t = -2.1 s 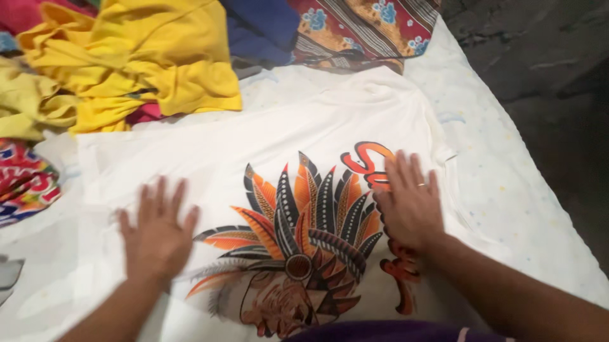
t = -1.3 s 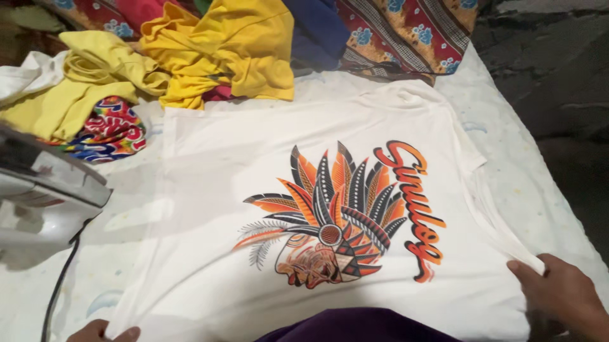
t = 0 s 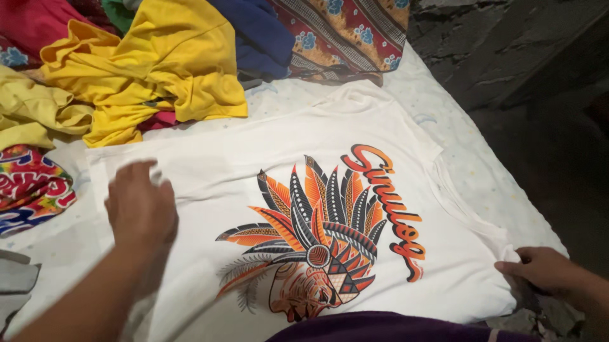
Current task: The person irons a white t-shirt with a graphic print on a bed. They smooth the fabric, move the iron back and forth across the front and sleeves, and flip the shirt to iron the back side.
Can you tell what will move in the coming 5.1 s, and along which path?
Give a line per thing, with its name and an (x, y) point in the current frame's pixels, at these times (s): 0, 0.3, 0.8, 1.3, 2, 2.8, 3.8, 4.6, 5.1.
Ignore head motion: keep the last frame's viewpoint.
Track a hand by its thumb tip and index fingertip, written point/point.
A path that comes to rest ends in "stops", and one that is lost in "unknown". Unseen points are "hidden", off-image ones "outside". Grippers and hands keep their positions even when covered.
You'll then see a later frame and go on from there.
white t-shirt with headdress print: (304, 223) (292, 224) (263, 234) (239, 244) (241, 238) (263, 238) (263, 238) (263, 238) (268, 231)
white electric clothes iron: outside outside outside outside outside outside (121, 189) (78, 306) (89, 275)
left hand: (165, 187)/(150, 167) (137, 290)/(105, 271) outside outside outside outside (106, 169)/(79, 171) (31, 304)/(4, 312) (72, 267)/(48, 267)
right hand: (496, 262)/(521, 262) (416, 173)/(425, 166) (110, 149)/(107, 139) (52, 161)/(56, 153) (49, 144)/(39, 128) outside outside (411, 219)/(424, 201) (447, 213)/(469, 211)

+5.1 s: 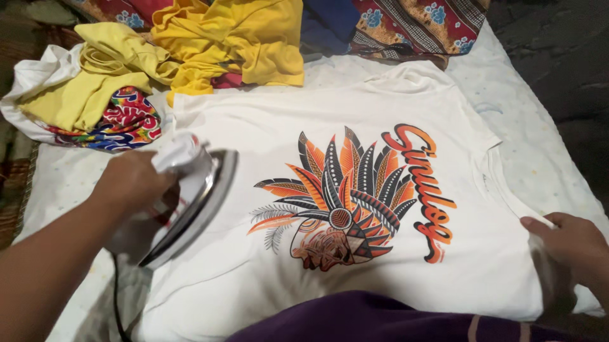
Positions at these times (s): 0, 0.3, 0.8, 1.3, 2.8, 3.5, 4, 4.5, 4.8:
white t-shirt with headdress print: (329, 190) (327, 186) (348, 182) (337, 175) (336, 175) (340, 181) (317, 181) (317, 181) (317, 175)
white electric clothes iron: (179, 201) (187, 200) (195, 194) (191, 185) (182, 264) (217, 261) (192, 172) (213, 141) (214, 128)
left hand: (180, 179)/(165, 176) (192, 180)/(184, 172) (197, 190)/(204, 176) (196, 185)/(201, 169) (159, 264)/(191, 248) (202, 259)/(217, 250) (193, 155)/(178, 153) (217, 116)/(211, 109) (225, 97)/(214, 94)
right hand: (523, 220)/(552, 225) (533, 234)/(563, 238) (360, 305)/(352, 326) (310, 312)/(312, 335) (355, 290)/(352, 316) (370, 299)/(371, 325) (460, 162)/(456, 167) (336, 71)/(339, 62) (317, 72)/(322, 72)

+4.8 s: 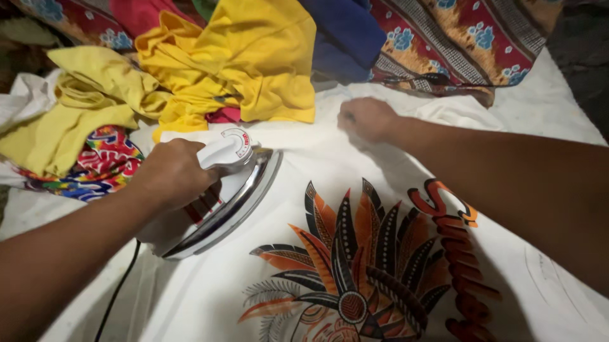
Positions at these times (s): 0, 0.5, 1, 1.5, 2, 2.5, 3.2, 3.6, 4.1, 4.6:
white t-shirt with headdress print: (338, 261) (343, 263) (332, 260) (333, 267) (323, 270) (324, 274) (334, 259) (339, 263) (340, 257) (339, 255)
white electric clothes iron: (214, 195) (299, 159) (188, 214) (138, 245) (144, 203) (148, 174) (208, 162) (256, 160) (278, 158) (371, 136)
left hand: (223, 176)/(212, 167) (313, 146)/(295, 135) (192, 194)/(176, 192) (126, 226)/(121, 211) (124, 189)/(114, 185) (132, 153)/(118, 151) (215, 138)/(198, 137) (275, 147)/(252, 137) (304, 153)/(284, 133) (402, 130)/(381, 107)
right hand: (340, 126)/(346, 124) (358, 114)/(350, 112) (304, 124)/(316, 121) (195, 134)/(208, 130) (189, 119)/(196, 112) (205, 119)/(207, 112) (300, 125)/(312, 125) (379, 116)/(385, 111) (412, 117)/(420, 103) (491, 119)/(519, 125)

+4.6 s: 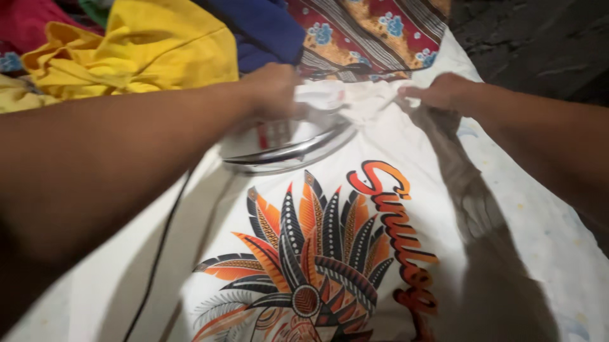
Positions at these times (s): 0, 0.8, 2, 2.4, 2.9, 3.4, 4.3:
white t-shirt with headdress print: (288, 256) (290, 268) (296, 271) (299, 264) (318, 271) (310, 249) (310, 239)
white electric clothes iron: (287, 131) (374, 140) (393, 137) (429, 143) (407, 136) (421, 145) (429, 183)
left hand: (313, 120)/(292, 101) (420, 139)/(380, 108) (421, 128)/(415, 108) (448, 128)/(449, 111) (418, 128)/(430, 115) (427, 133)/(449, 119) (431, 166)/(456, 159)
right hand: (401, 97)/(427, 98) (448, 118)/(455, 132) (493, 188)/(493, 194) (508, 194)/(506, 202) (546, 280)/(552, 283) (546, 270)/(546, 271) (544, 287)/(539, 272)

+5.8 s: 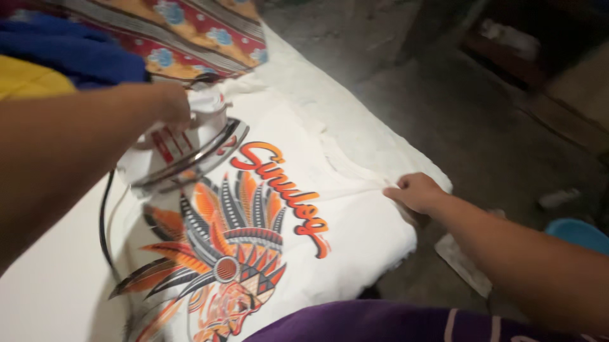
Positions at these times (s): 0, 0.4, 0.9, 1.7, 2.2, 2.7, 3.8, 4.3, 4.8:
white t-shirt with headdress print: (205, 242) (216, 238) (221, 247) (218, 253) (218, 248) (214, 242) (221, 237) (192, 263) (213, 255)
white electric clothes iron: (183, 143) (64, 235) (10, 298) (46, 295) (10, 311) outside outside outside outside
left hand: (193, 131)/(170, 123) (98, 205)/(43, 216) outside (38, 259)/(9, 274) outside outside outside outside outside
right hand: (386, 193)/(402, 197) (386, 191)/(399, 192) (338, 165)/(356, 167) (330, 169)/(350, 177) (330, 180)/(346, 174) (329, 174)/(345, 165) (326, 170)/(345, 155) (91, 201)/(89, 195) outside

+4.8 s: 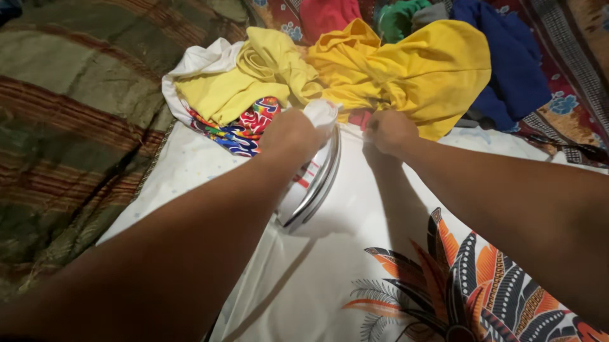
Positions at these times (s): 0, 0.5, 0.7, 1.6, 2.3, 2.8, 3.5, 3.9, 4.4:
white t-shirt with headdress print: (457, 290) (440, 281) stops
white electric clothes iron: (306, 169) (317, 149) (318, 152) (289, 210) (198, 199) (191, 136) (151, 169) (147, 169) (154, 169)
left hand: (330, 135)/(303, 135) (335, 119)/(313, 116) (337, 125)/(317, 118) (315, 183)/(288, 185) (211, 171)/(182, 170) (181, 132)/(168, 121) (151, 207)/(127, 195) (146, 231)/(99, 203) (261, 262)/(233, 235)
right hand: (372, 132)/(371, 129) (370, 115)/(371, 115) (377, 127)/(380, 123) (374, 258)/(392, 217) (385, 331)/(407, 285) outside/(411, 313) outside/(410, 316) outside/(410, 317) outside/(468, 323)

